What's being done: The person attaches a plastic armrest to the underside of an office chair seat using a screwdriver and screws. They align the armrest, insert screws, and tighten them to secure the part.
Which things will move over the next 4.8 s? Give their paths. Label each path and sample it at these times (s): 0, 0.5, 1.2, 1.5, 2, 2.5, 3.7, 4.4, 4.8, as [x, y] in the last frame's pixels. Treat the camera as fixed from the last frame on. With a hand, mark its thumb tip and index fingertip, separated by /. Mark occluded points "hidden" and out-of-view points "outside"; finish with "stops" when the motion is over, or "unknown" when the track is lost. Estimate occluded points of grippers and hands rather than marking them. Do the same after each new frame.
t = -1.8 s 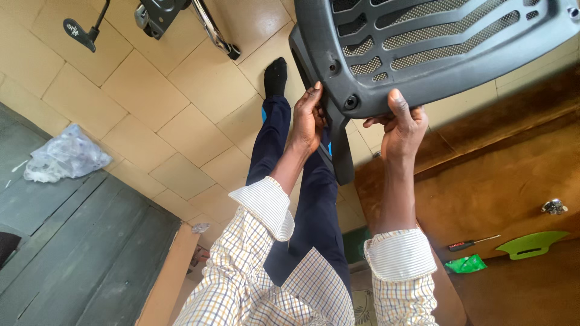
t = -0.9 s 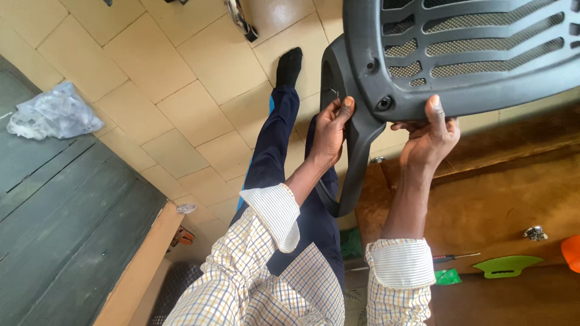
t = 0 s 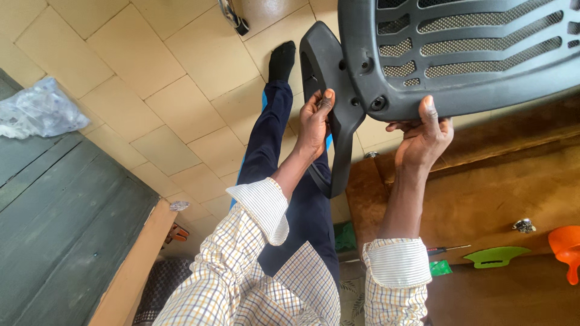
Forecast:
black mesh chair backrest: [458, 43] [456, 48] [459, 52] [454, 55] [467, 62] [474, 63] [471, 62] [469, 59] [469, 56]
black plastic armrest: [343, 101] [341, 105] [344, 101] [345, 103] [345, 103] [345, 94] [334, 87] [323, 95] [321, 87]
left hand: [329, 95]/[333, 91] [336, 85]/[343, 81] [340, 77]/[345, 79] [343, 74]/[348, 78] [341, 70]/[353, 78] [334, 90]/[340, 91] [324, 98]/[327, 108] [315, 118]/[318, 117] [312, 101]/[319, 105]
right hand: [431, 99]/[422, 96] [426, 100]/[417, 97] [422, 100]/[415, 94] [419, 98]/[411, 95] [453, 98]/[440, 97] [485, 97]/[463, 98] [478, 101]/[460, 109] [484, 100]/[467, 106] [479, 98]/[461, 103]

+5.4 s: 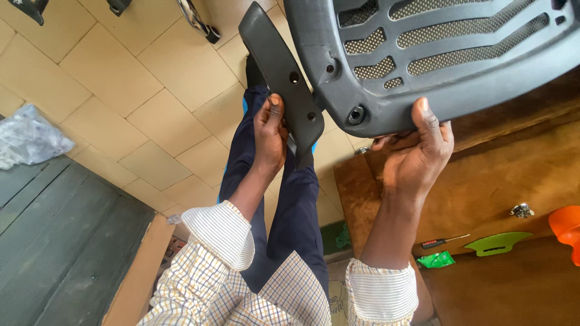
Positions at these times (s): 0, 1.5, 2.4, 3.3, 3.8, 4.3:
black mesh chair backrest: [430, 47] [434, 42] [450, 41] [446, 39] [444, 36] [449, 29]
black plastic armrest: [285, 83] [283, 83] [318, 114] [321, 110] [280, 97] [305, 83]
left hand: [276, 98]/[290, 100] [267, 89]/[284, 89] [307, 79]/[322, 86] [306, 76]/[322, 73] [269, 106]/[279, 105] [292, 78]/[300, 88]
right hand: [428, 102]/[415, 99] [405, 101]/[401, 97] [410, 101]/[404, 93] [407, 95]/[401, 86] [404, 96]/[400, 89] [401, 99]/[397, 92]

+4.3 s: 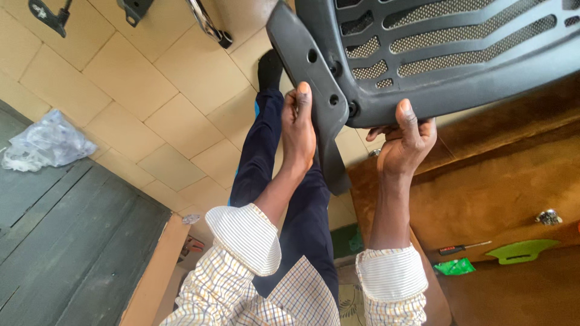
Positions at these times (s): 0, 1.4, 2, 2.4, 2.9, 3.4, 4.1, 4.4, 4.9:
black mesh chair backrest: [435, 43] [396, 22] outside [357, 32] stops
black plastic armrest: [315, 91] [264, 107] [267, 116] [286, 120] [314, 137] [338, 151] [330, 171] [302, 178] [227, 184]
left hand: [303, 87]/[311, 96] [250, 109]/[268, 99] [247, 115]/[266, 108] [269, 120]/[288, 113] [310, 147]/[317, 145] [352, 171]/[342, 156] [350, 182]/[341, 173] [330, 208]/[321, 188] [254, 219]/[254, 201]
right hand: [406, 104]/[403, 98] [382, 92]/[379, 89] [377, 90]/[365, 92] [366, 110]/[361, 103] [347, 163]/[337, 150] [374, 185]/[359, 169] [383, 196]/[374, 180] [351, 211]/[341, 193] [293, 220]/[283, 201]

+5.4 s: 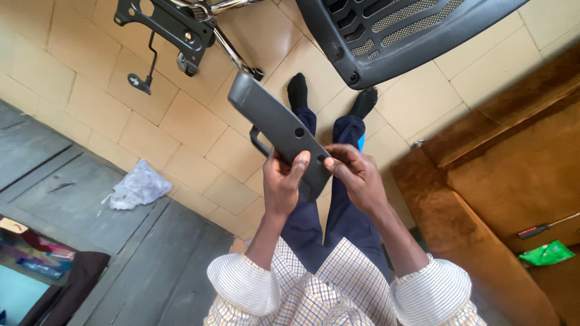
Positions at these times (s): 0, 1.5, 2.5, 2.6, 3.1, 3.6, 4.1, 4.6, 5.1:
black mesh chair backrest: [390, 25] [390, 25] [390, 25] [390, 25] [390, 25] outside outside outside outside
black plastic armrest: [283, 131] [310, 102] [494, 123] [543, 103] outside outside outside outside outside
left hand: [306, 157]/[302, 148] [312, 108]/[315, 100] [479, 186]/[471, 174] [478, 185]/[475, 174] [499, 46]/[482, 54] [510, 26]/[504, 27] [534, 13]/[518, 14] [563, 6]/[545, 9] outside
right hand: [329, 161]/[325, 152] [348, 115]/[341, 111] [517, 124]/[500, 121] [570, 98]/[547, 99] outside outside outside outside outside

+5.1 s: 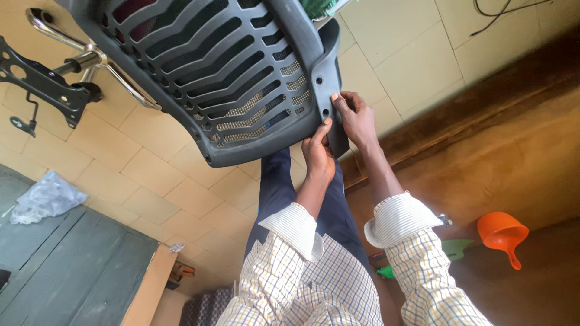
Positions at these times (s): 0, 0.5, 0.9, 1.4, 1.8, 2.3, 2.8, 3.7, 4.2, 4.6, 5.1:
black mesh chair backrest: [207, 68] [204, 69] [206, 70] [209, 68] [209, 68] [205, 68] [204, 71] [193, 85] [178, 85] [114, 108] [20, 118]
black plastic armrest: [326, 89] [323, 90] [324, 89] [329, 86] [328, 86] [324, 88] [326, 82] [313, 115] [295, 132] [251, 137] [212, 132]
left hand: [325, 123]/[326, 118] [326, 121]/[324, 113] [325, 121]/[321, 113] [329, 125]/[325, 120] [327, 137]/[317, 130] [321, 138]/[313, 131] [310, 135]/[309, 130] [305, 150]/[313, 145] [278, 156]/[285, 153] [233, 161]/[240, 152] [188, 158]/[189, 153]
right hand: [334, 97]/[340, 95] [329, 88]/[340, 83] [328, 86]/[341, 83] [329, 82]/[349, 83] [322, 84]/[347, 82] [320, 87]/[336, 91] [318, 88]/[340, 83] [316, 152]/[328, 130] [304, 184]/[314, 170] [302, 209]/[305, 200] [329, 216]/[331, 212]

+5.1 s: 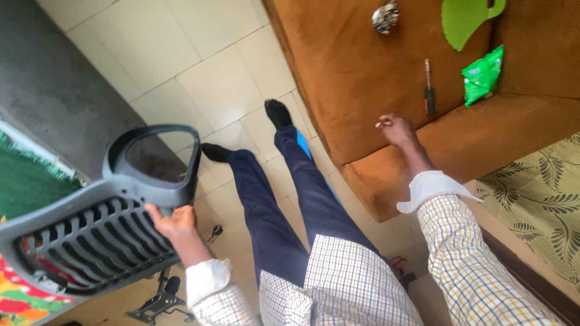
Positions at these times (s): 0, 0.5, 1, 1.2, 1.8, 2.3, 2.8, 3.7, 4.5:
black mesh chair backrest: [86, 245] [69, 210] [55, 178] [52, 175] [71, 170] [45, 146] [62, 119] [64, 118] [57, 112]
black plastic armrest: [150, 172] [138, 144] [139, 116] [140, 113] [158, 107] [94, 88] [77, 60] [79, 43] [70, 43]
red and black screwdriver: [429, 91] [441, 64] outside outside [242, 34] outside outside outside outside
left hand: [143, 204]/[154, 198] [120, 177]/[137, 168] [116, 148]/[138, 145] [116, 141]/[136, 140] [145, 146]/[157, 133] [106, 114]/[118, 106] [85, 83]/[109, 78] [91, 73]/[114, 73] [82, 69]/[106, 69]
right hand: [377, 126]/[381, 119] [422, 79]/[443, 72] [483, 3]/outside outside [262, 27]/[251, 25] outside outside outside outside

